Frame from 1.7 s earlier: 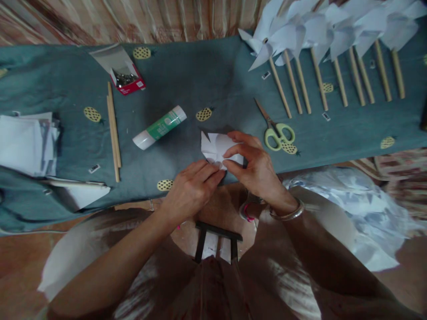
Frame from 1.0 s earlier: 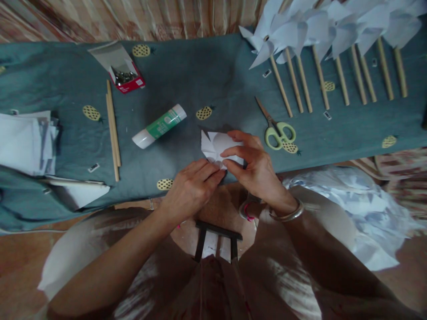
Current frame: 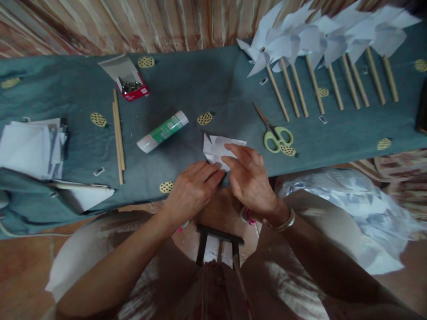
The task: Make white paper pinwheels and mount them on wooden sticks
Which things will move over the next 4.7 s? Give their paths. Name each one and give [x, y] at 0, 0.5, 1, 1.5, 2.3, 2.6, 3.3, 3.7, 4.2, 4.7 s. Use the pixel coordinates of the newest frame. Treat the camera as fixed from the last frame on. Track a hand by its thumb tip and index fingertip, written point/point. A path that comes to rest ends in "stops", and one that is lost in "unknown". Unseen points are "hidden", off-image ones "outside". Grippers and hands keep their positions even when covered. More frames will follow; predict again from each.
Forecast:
white paper pinwheel: [220, 153] [226, 155] [224, 155] [227, 158] [227, 160] [226, 160] [226, 158] stops
left hand: [220, 180]/[224, 174] [212, 166]/[216, 163] [227, 178]/[227, 174] [220, 178]/[221, 176] [220, 182]/[220, 182] [219, 182]/[220, 181] [223, 186]/[230, 178] stops
right hand: [231, 169]/[219, 160] [244, 152]/[234, 143] [247, 160]/[235, 150] [242, 175]/[237, 166] [236, 172]/[233, 171] [236, 175]/[234, 175] [234, 165]/[232, 167] stops

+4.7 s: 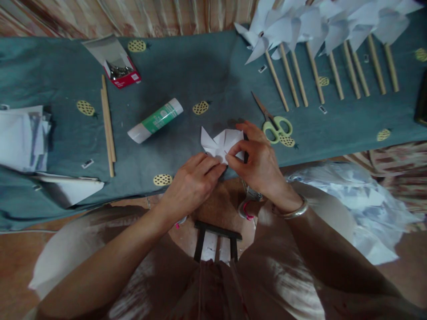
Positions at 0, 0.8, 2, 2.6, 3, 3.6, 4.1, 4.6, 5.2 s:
left hand: [220, 174]/[225, 167] [219, 174]/[226, 168] [221, 174]/[224, 168] [222, 172]/[223, 168] [222, 171]/[224, 167] [216, 162]/[219, 160] [216, 159]/[220, 159] [218, 162]/[220, 160] [217, 167]/[224, 162]
right hand: [231, 154]/[229, 160] [230, 155]/[229, 158] [230, 157]/[220, 158] [225, 156]/[220, 155] [228, 156]/[220, 161] [246, 146]/[237, 140] [253, 159]/[238, 156] [240, 153]/[230, 151] [229, 149]/[219, 136]

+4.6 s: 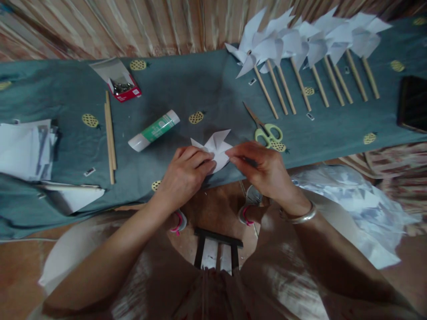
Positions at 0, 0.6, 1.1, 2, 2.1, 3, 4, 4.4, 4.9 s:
white paper pinwheel: [215, 152] [212, 152] [212, 152] [212, 152] [212, 152] [212, 154] [213, 147] [211, 147] [208, 144]
left hand: [213, 168]/[215, 166] [212, 172]/[219, 168] [214, 173]/[219, 168] [213, 173]/[218, 168] [213, 173]/[219, 168] [203, 162]/[210, 159] [197, 144]/[198, 140] [203, 143]/[205, 138] [211, 148]/[201, 133]
right hand: [233, 158]/[224, 157] [223, 156]/[213, 144] [220, 155]/[212, 145] [222, 154]/[213, 144] [221, 155]/[212, 144] [227, 165]/[211, 142] [224, 153]/[213, 137] [221, 154]/[212, 137] [214, 167]/[213, 126]

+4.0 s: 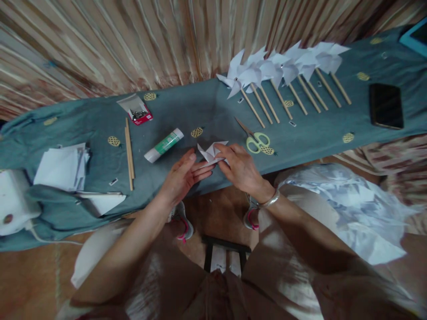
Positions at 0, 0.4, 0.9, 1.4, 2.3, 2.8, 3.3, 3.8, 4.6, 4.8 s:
white paper pinwheel: [212, 155] [211, 155] [207, 152] [201, 156] [210, 139] stops
left hand: [199, 153]/[200, 150] [203, 152]/[205, 148] [209, 155]/[202, 144] [206, 159]/[200, 147] [213, 144]/[203, 132] [214, 144]/[204, 132] [216, 145]/[205, 130] [211, 144]/[202, 132] stops
right hand: [221, 159]/[211, 147] [219, 160]/[210, 147] [213, 170]/[209, 139] [211, 169]/[206, 138] [212, 143]/[221, 128] [211, 142]/[221, 125] [210, 142]/[212, 140] [209, 143]/[215, 135] stops

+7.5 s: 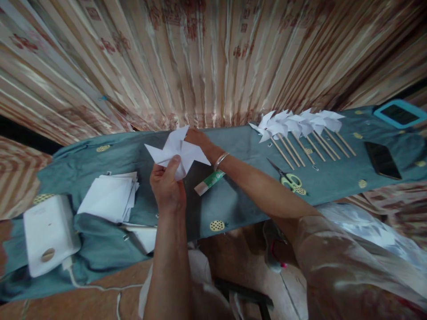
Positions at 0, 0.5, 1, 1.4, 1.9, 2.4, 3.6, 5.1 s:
white paper pinwheel: [177, 154] [177, 152] [180, 151] [179, 150] [182, 153] [186, 154] [187, 155] [242, 177]
left hand: [183, 155]/[173, 157] [181, 154]/[174, 158] [185, 151]/[174, 155] [185, 152]/[176, 156] [187, 155]/[179, 156] [189, 156]/[182, 156] [195, 158]/[183, 159] [246, 179]/[235, 169]

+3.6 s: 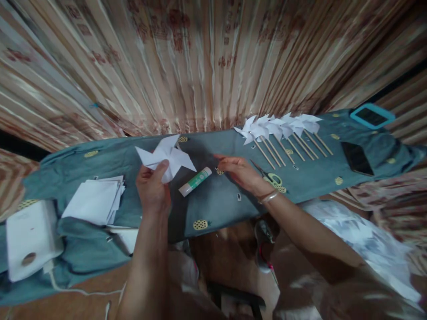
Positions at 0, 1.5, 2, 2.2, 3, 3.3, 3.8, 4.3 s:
white paper pinwheel: [166, 158] [222, 177] [234, 181] [236, 182] [238, 183] [236, 184] stops
left hand: [173, 161]/[164, 162] [225, 179]/[216, 170] [238, 184]/[227, 175] [241, 186]/[230, 176] stops
right hand: [216, 167]/[216, 170] [243, 193]/[242, 199] [243, 191]/[244, 191] [243, 190]/[242, 190] [243, 190]/[242, 189] [242, 190]/[242, 189] [241, 189]/[242, 190] [238, 188]/[241, 174]

